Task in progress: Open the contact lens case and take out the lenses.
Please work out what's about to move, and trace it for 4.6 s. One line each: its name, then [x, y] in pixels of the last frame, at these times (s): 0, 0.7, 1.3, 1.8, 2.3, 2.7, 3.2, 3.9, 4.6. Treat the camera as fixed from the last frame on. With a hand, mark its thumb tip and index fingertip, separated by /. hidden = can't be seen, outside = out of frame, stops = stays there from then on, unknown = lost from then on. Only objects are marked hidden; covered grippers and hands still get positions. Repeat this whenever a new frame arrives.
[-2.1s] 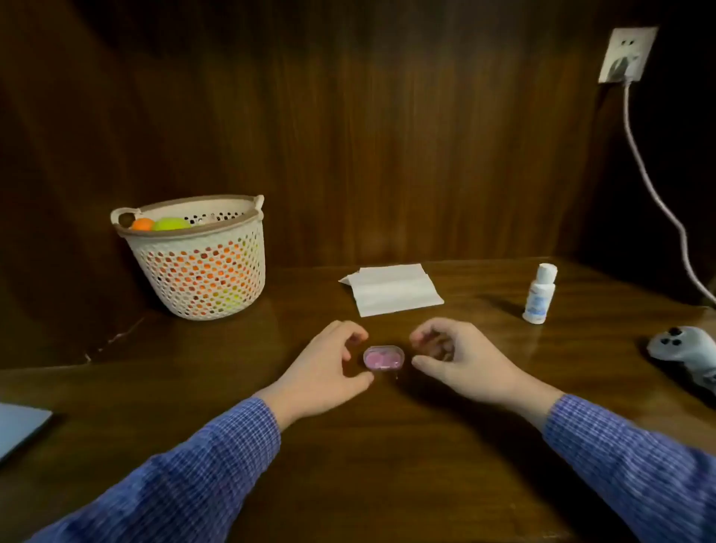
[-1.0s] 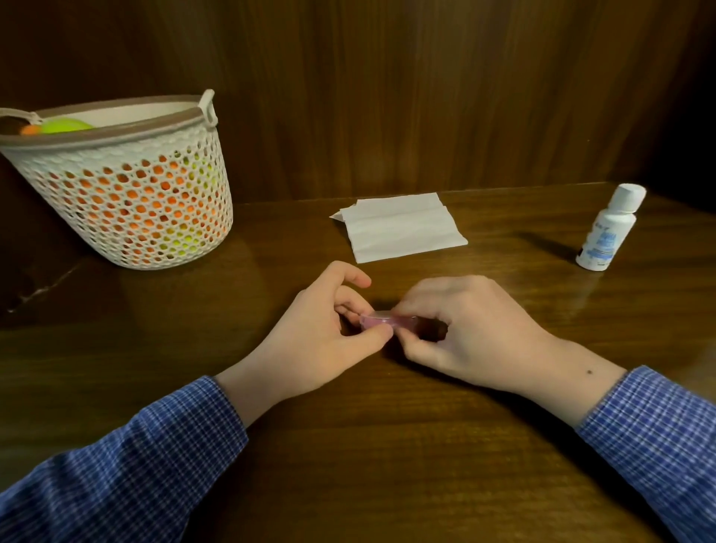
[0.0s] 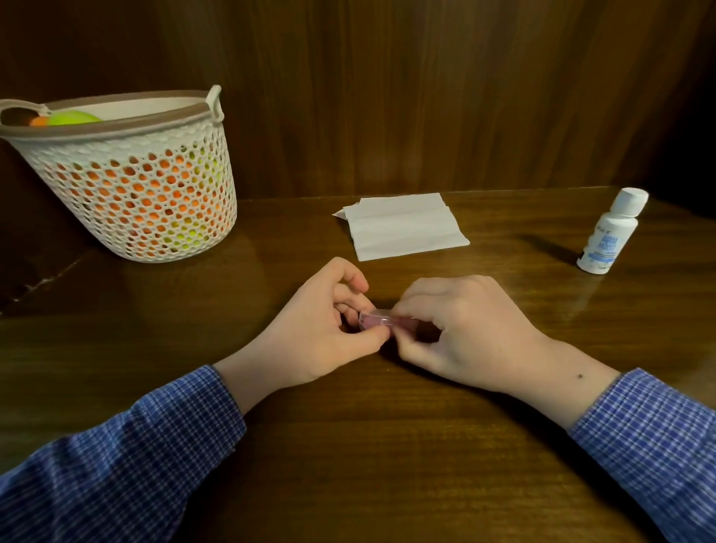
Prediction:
clear two-well lens case base: hidden [398, 337] [388, 326] [385, 327] [386, 326] [416, 346] [415, 361] stops
pink lens case cap: hidden [412, 335] [402, 323] [397, 322] [398, 323] [429, 339] [429, 359] stops
pink lens case cap: hidden [385, 331] [376, 324] [373, 323] [372, 322] [403, 345] [401, 356] stops
small white lens tweezers: hidden hidden hidden hidden hidden [385, 313] [386, 317] [381, 327] [381, 328]
left hand: [387, 335]/[373, 290] [394, 345]/[371, 274] [391, 338]/[346, 254] [390, 337]/[347, 254] [390, 339]/[355, 255] [386, 336]/[370, 267] stops
right hand: [385, 330]/[383, 327] [413, 276]/[410, 282] [409, 303]/[407, 299] [393, 322]/[392, 315] [393, 320]/[394, 317] [423, 334]/[418, 326] [405, 320]/[393, 317] [390, 320]/[384, 323] [396, 319]/[389, 324]

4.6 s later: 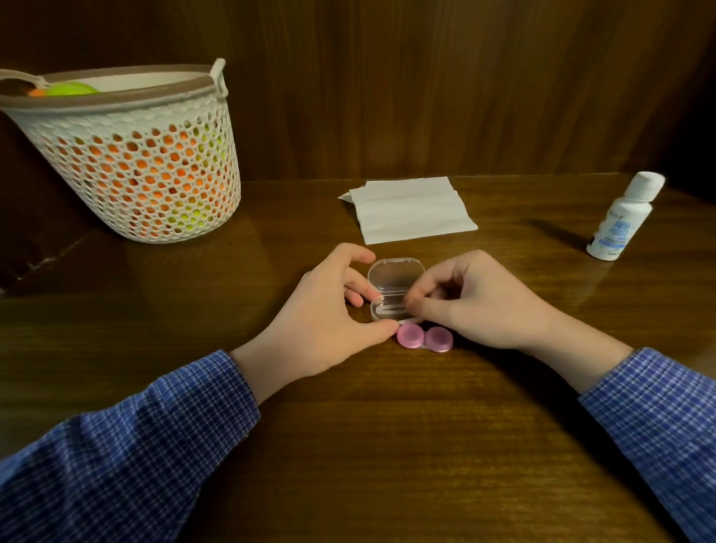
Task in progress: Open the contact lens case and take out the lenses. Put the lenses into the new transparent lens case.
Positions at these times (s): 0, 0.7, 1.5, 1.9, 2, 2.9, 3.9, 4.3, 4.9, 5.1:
clear hinged plastic box: [395, 294] [393, 294] [390, 296] [389, 295] [389, 295] [384, 286] [348, 265] stops
small white lens tweezers: [390, 310] [396, 312] [395, 312] [395, 314] [394, 314] [382, 294] [347, 267] stops
left hand: [400, 328]/[379, 252] [399, 326]/[379, 253] [398, 325]/[376, 251] [398, 326]/[375, 252] [399, 327]/[375, 251] [387, 310]/[362, 242] [344, 273]/[348, 246] [399, 307]/[406, 281] [413, 348]/[424, 335] [411, 350]/[422, 338]
right hand: [406, 302]/[399, 306] [405, 317]/[405, 319] [409, 306]/[390, 304] [411, 305]/[389, 309] [413, 307]/[390, 312] [414, 286]/[402, 275] [416, 284]/[402, 267] [429, 349]/[428, 325] [415, 364]/[423, 347] [408, 364]/[418, 349]

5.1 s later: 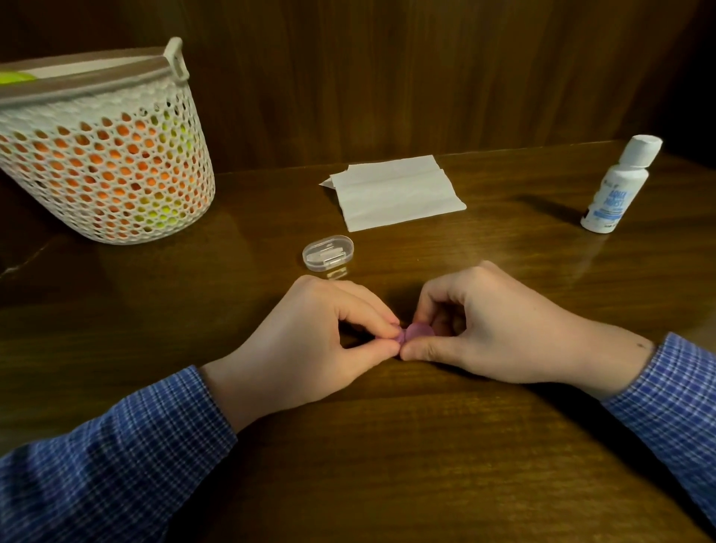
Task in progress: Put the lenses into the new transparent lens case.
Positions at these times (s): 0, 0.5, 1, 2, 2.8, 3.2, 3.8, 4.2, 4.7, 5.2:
pink lens case cap: [395, 337] [395, 337] [395, 336] [393, 338] [389, 341] [390, 340] [387, 340] [377, 338] [375, 337] [385, 338]
left hand: [398, 342]/[410, 328] [396, 346]/[405, 334] [395, 343]/[404, 333] [391, 339]/[403, 325] [395, 350]/[400, 341] [395, 349]/[403, 339] [392, 348]/[399, 335] [391, 346]/[415, 317] [390, 348]/[414, 319] [387, 350]/[395, 339]
right hand: [396, 357]/[406, 340] [401, 353]/[412, 342] [401, 351]/[409, 337] [403, 357]/[407, 343] [402, 355]/[400, 321] [406, 351]/[398, 315] [410, 350]/[391, 301] [399, 350]/[393, 283] [393, 353]/[387, 299] [405, 352]/[397, 322]

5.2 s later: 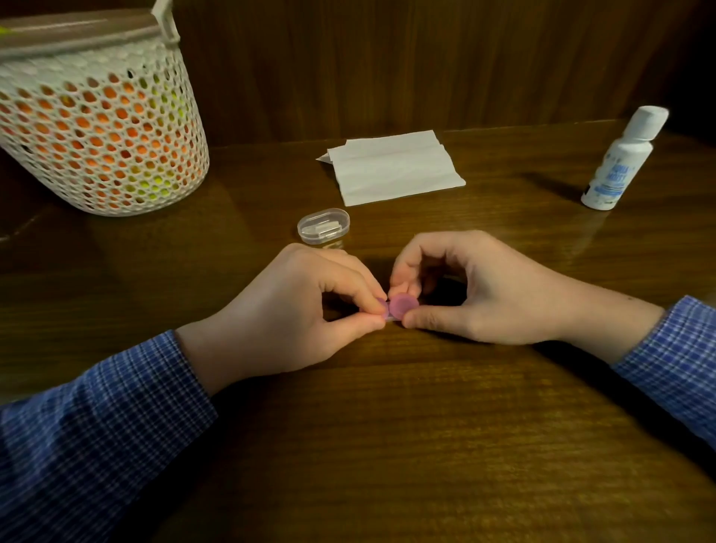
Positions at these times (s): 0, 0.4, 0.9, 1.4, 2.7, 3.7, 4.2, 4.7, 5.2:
pink lens case cap: [404, 307] [403, 306] [407, 306] [402, 306] [402, 306] [402, 305] [419, 253] [454, 236] [447, 233]
left hand: [383, 319]/[392, 310] [385, 317]/[393, 312] [387, 318]/[396, 310] [381, 316]/[389, 311] [382, 317]/[392, 312] [381, 318]/[390, 313] [381, 317]/[391, 311] [382, 316]/[392, 307] [385, 319]/[397, 276]
right hand: [401, 323]/[394, 293] [399, 322]/[394, 288] [400, 322]/[397, 283] [396, 321]/[400, 299] [404, 322]/[393, 307] [404, 320]/[389, 297] [433, 267]/[410, 226] [447, 241]/[453, 202] [432, 260]/[434, 207]

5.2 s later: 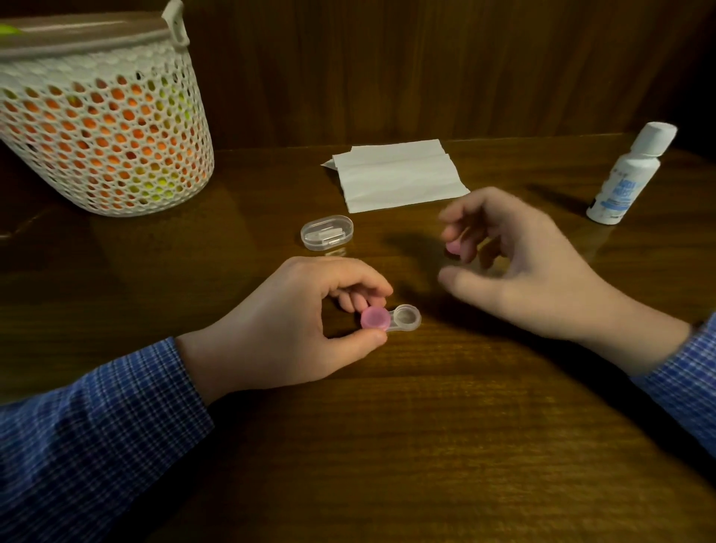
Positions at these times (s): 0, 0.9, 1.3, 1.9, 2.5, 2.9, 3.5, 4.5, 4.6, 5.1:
pink lens case cap: [376, 319] [396, 320] [400, 317] [401, 308] stops
left hand: [388, 329]/[400, 285] [387, 326]/[387, 259] [392, 326]/[388, 251] [384, 324]/[384, 255] [385, 323]/[385, 277] [388, 324]/[390, 285] [386, 324]/[387, 279] stops
right hand: [437, 270]/[440, 217] [418, 315]/[408, 244] [392, 335]/[389, 250] [402, 322]/[388, 256] [386, 327]/[392, 315] [389, 328]/[395, 319] [387, 328]/[390, 315] [391, 327]/[396, 311] [394, 324]/[392, 316] [395, 323]/[397, 307]

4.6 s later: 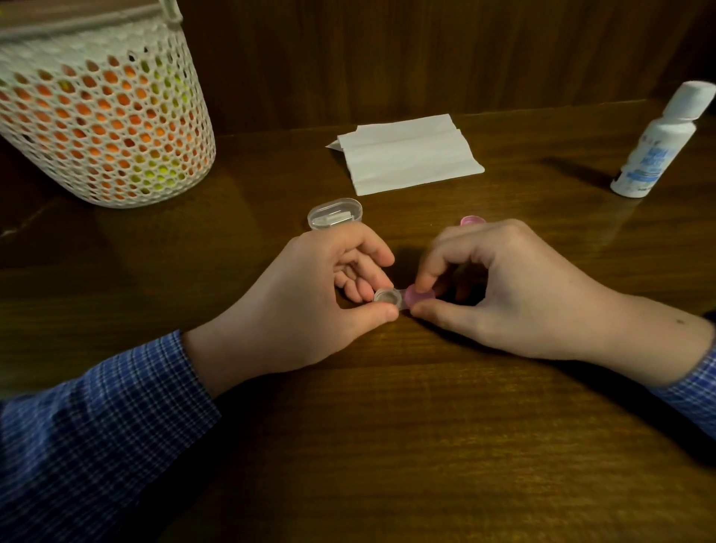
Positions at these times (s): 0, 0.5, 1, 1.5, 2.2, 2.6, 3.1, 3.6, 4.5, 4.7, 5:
pink lens case cap: [420, 296] [420, 296] [419, 296] [420, 297] [419, 294] [420, 296] [420, 297] [420, 295] [488, 190] [479, 205] [445, 226]
right hand: [408, 311]/[406, 302] [409, 309]/[410, 293] [409, 311]/[409, 280] [413, 311]/[405, 279] [409, 310]/[405, 272] [416, 314]/[409, 302] [412, 310]/[403, 301] [408, 313]/[410, 301] [479, 203]/[474, 178] [471, 211]/[479, 192] [439, 233]/[443, 225]

